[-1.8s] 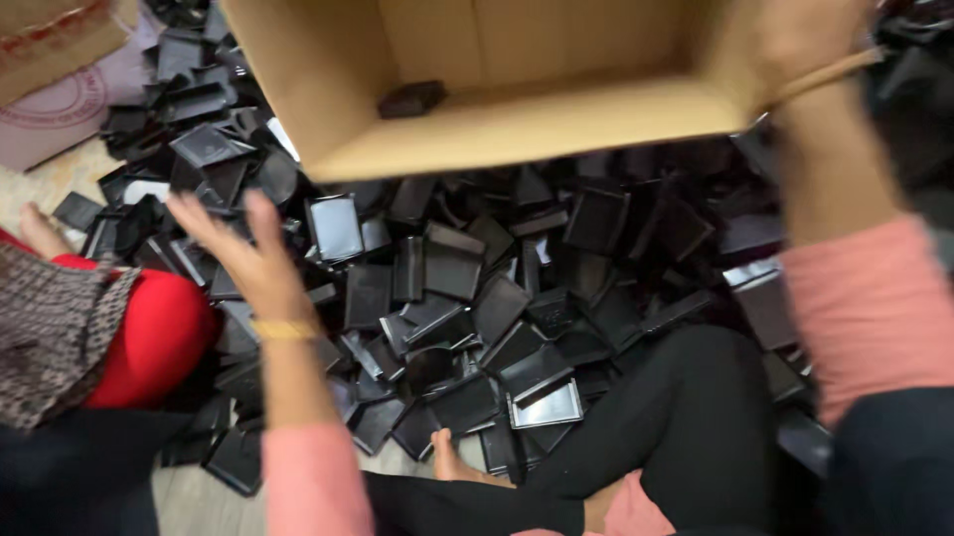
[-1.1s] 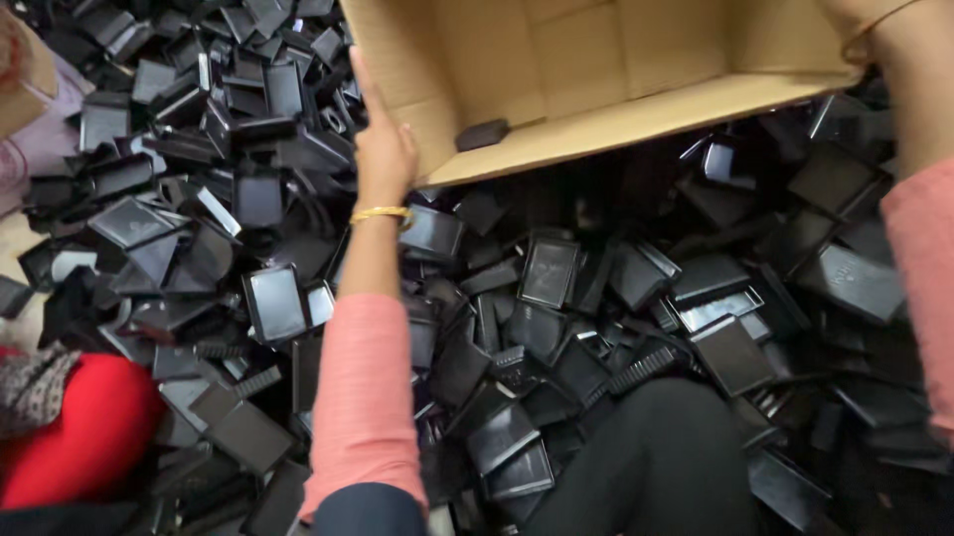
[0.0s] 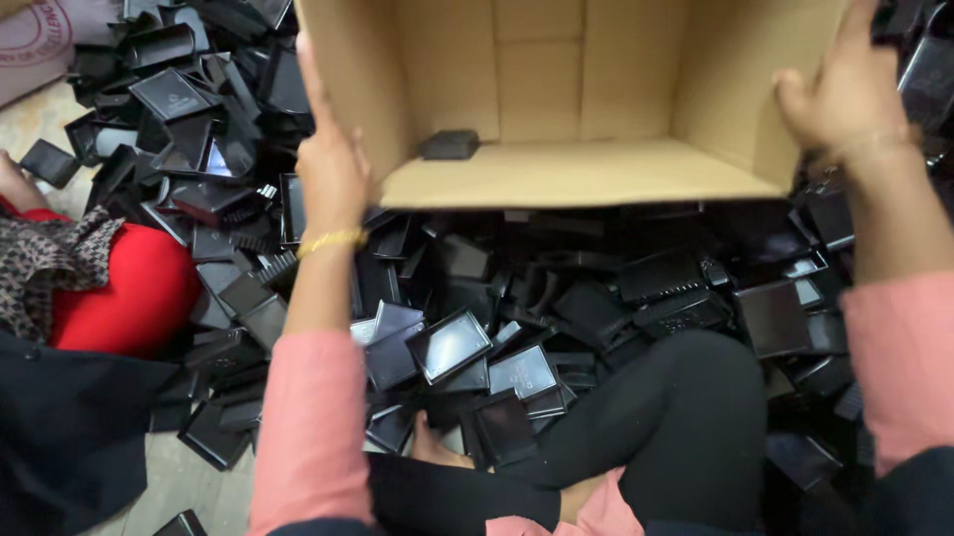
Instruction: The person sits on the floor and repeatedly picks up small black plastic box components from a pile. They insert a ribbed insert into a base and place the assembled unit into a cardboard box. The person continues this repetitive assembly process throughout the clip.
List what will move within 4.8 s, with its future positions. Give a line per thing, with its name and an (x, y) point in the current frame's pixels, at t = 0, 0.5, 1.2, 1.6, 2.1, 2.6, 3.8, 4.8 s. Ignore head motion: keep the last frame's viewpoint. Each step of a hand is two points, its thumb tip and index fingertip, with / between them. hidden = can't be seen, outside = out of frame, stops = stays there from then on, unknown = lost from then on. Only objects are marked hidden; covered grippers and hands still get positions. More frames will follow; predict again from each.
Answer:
open cardboard box: (559, 82) (546, 82) (586, 36) (640, 15) (586, 44) (557, 107) (597, 189) (597, 189)
black plastic box base: hidden hidden hidden hidden hidden hidden (373, 353) (423, 383)
left hand: (352, 138)/(299, 60) (334, 83)/outside (361, 73)/outside (411, 96)/(362, 11) (387, 152)/(337, 74) (352, 163)/(289, 113) (420, 349)/(371, 325) (371, 383)/(394, 340)
right hand: (802, 86)/(893, 4) (742, 65)/outside (783, 53)/outside (834, 40)/outside (783, 23)/outside (765, 69)/(792, 64) (526, 314)/(524, 265) (476, 236)/(473, 213)

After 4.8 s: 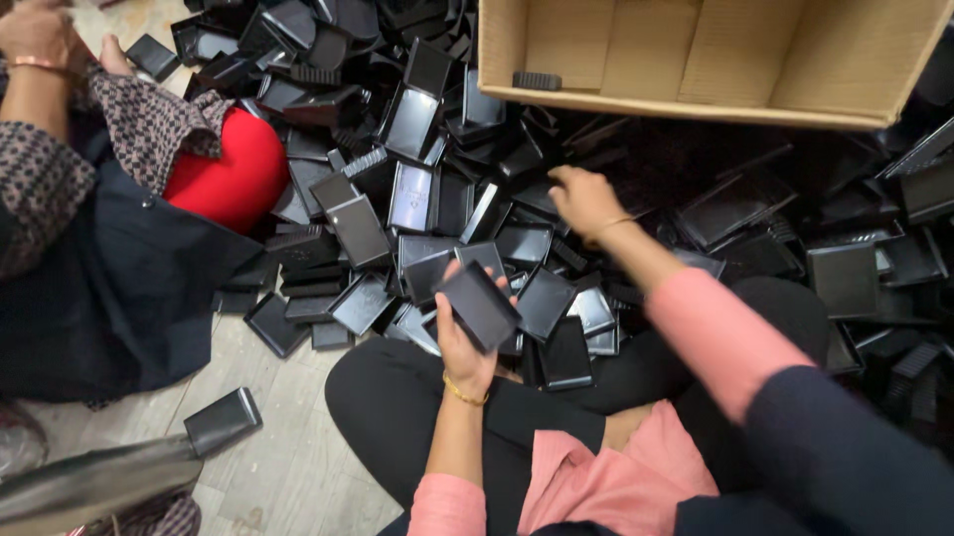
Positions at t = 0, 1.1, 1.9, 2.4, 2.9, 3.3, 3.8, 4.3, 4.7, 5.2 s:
black plastic box base: (480, 305) (503, 332) (545, 369) hidden hidden hidden hidden hidden hidden hidden
black plastic ribbed insert: hidden (527, 317) (551, 359) hidden hidden hidden hidden hidden hidden hidden
black plastic box base: hidden hidden (526, 298) (520, 307) (558, 372) (548, 428) (486, 396) (564, 368) (576, 387) (561, 381)
black plastic box half: hidden hidden hidden hidden (609, 352) (582, 392) (569, 396) hidden hidden hidden
black plastic ribbed insert: hidden hidden hidden hidden (572, 309) (572, 309) (547, 285) (591, 362) (589, 380) (567, 372)
left hand: (434, 295)/(456, 263) (465, 299)/(502, 281) (521, 309)/(503, 334) (501, 280)/(493, 271) (558, 366)/(557, 316) (525, 376)/(517, 351) (430, 359)/(471, 331) (525, 321)/(558, 298) (559, 340)/(573, 320) (524, 338)/(517, 341)
right hand: (544, 181)/(545, 159) (537, 341)/(545, 287) (564, 381)/(575, 374) (576, 263)/(582, 220) (633, 360)/(619, 315) (593, 393)/(585, 369) (556, 307)/(561, 256) (608, 412)/(611, 349) (604, 415)/(587, 360) (596, 377)/(608, 359)

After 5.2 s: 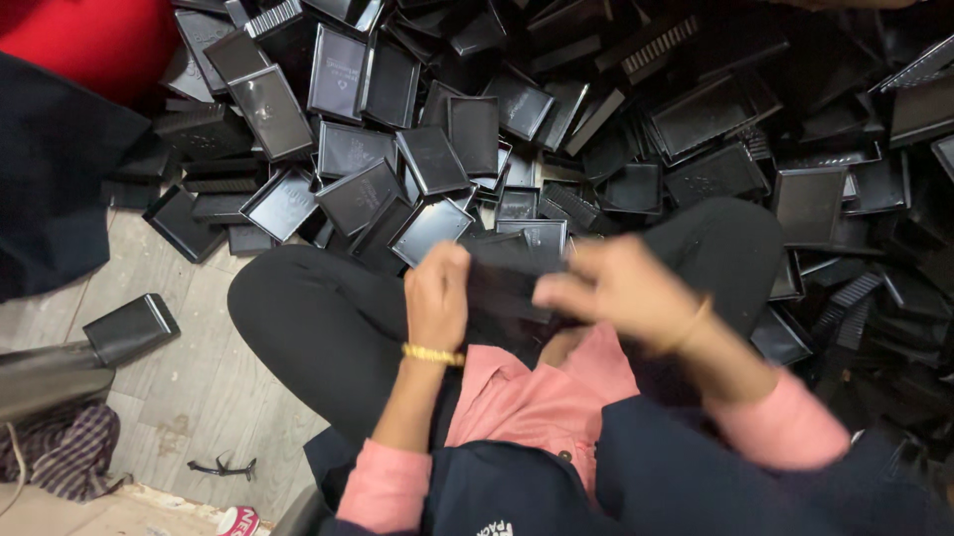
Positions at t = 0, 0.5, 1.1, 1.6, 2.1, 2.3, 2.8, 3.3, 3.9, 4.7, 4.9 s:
black plastic box base: (496, 250) (504, 271) (508, 273) (530, 307) (537, 170) hidden hidden hidden hidden hidden hidden
black plastic ribbed insert: (537, 243) (537, 243) (546, 273) (544, 296) (559, 149) hidden hidden hidden hidden hidden hidden
black plastic box base: (432, 234) (432, 234) (432, 234) (432, 234) (432, 234) (433, 234) (507, 277) (530, 292) (546, 333) hidden hidden
black plastic ribbed insert: hidden hidden hidden (548, 252) (548, 252) (548, 252) (533, 270) (551, 297) (561, 329) hidden hidden
black plastic box base: hidden hidden hidden hidden hidden hidden hidden hidden hidden (521, 315) (489, 304)
left hand: (468, 251)/(462, 255) (474, 255)/(480, 238) (488, 231)/(517, 209) (515, 252)/(520, 251) (466, 240)/(465, 247) (484, 253)/(466, 250) (486, 239)/(507, 208) (513, 259)/(539, 222) (546, 264)/(532, 268) (506, 288)/(519, 272) (481, 272)/(489, 268)
right hand: (539, 295)/(555, 277) (583, 239)/(583, 207) (538, 328)/(558, 263) (558, 331)/(532, 285) (556, 223)/(576, 216) (580, 148)/(588, 137) (534, 320)/(562, 268) (560, 306)/(572, 252) (561, 311)/(536, 304) (545, 267)/(533, 226) (537, 287)/(549, 260)

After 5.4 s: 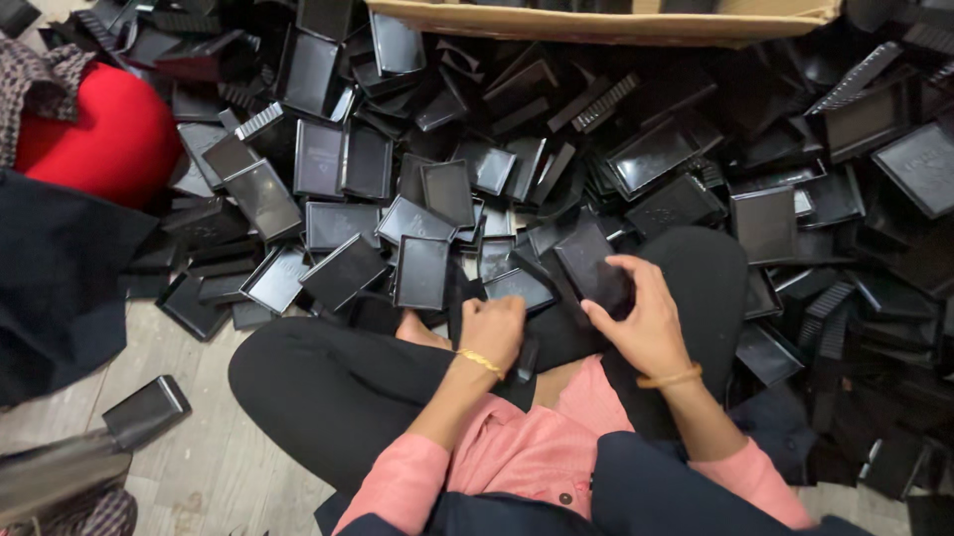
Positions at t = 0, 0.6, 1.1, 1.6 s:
black plastic box base: (519, 365) (487, 309) (511, 340) (496, 334)
black plastic ribbed insert: (589, 265) (578, 274) (522, 330) (499, 323)
left hand: (513, 322)/(518, 310) (435, 286)/(474, 258) (480, 283)/(501, 288) (433, 282)/(446, 291)
right hand: (591, 304)/(616, 260) (561, 307)/(579, 258) (551, 340)/(526, 324) (523, 338)/(530, 307)

